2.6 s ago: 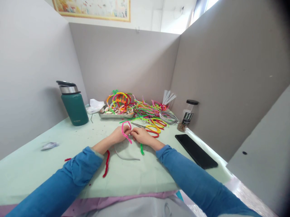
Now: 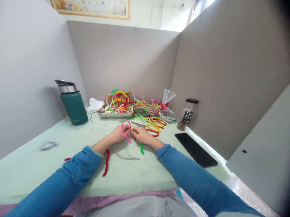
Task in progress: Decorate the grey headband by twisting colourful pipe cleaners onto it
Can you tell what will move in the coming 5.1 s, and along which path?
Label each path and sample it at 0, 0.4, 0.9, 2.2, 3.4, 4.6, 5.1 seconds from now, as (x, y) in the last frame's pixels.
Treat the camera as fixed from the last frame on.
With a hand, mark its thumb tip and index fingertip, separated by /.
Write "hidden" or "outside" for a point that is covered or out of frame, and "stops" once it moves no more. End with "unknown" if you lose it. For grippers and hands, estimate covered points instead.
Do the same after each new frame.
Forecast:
pink pipe cleaner: (123, 131) (124, 131) (128, 129) (130, 127) (128, 123) (112, 122) (111, 122)
left hand: (130, 131)/(129, 133) (130, 131)/(129, 133) (131, 130)/(129, 133) (130, 129)/(129, 133) (130, 128)/(132, 128) (130, 130)/(130, 131) (132, 131)/(131, 132)

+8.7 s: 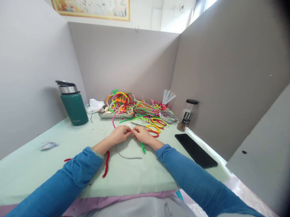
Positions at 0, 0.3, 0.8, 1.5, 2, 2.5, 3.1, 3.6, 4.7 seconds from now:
pink pipe cleaner: (113, 122) (118, 120) (118, 121) (120, 121) stops

